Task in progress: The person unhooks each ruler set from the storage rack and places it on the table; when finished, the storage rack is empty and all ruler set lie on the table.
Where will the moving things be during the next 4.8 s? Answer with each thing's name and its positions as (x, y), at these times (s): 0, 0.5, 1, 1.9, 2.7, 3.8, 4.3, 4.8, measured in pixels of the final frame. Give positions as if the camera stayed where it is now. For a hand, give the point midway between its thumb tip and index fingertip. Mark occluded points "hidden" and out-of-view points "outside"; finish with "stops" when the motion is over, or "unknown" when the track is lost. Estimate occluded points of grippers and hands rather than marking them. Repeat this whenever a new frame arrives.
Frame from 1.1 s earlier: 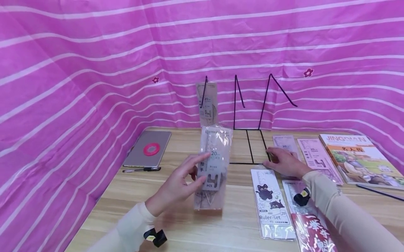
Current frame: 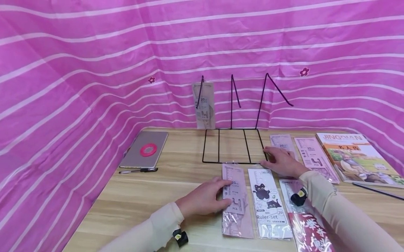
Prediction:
pink ruler set in clear packet: (205, 106) (205, 106) (205, 106) (205, 106) (205, 106) (209, 112) (205, 129) (205, 143)
left hand: (232, 192) (229, 194) (227, 191) (213, 148) (200, 119) (204, 116) (200, 136) (198, 150)

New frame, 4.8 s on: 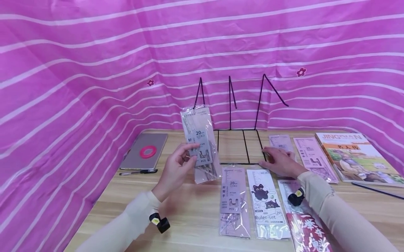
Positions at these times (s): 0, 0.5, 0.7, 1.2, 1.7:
pink ruler set in clear packet: (201, 144) (201, 160) (203, 177) (201, 195) (200, 196)
left hand: (195, 151) (194, 167) (198, 178) (200, 193) (200, 191)

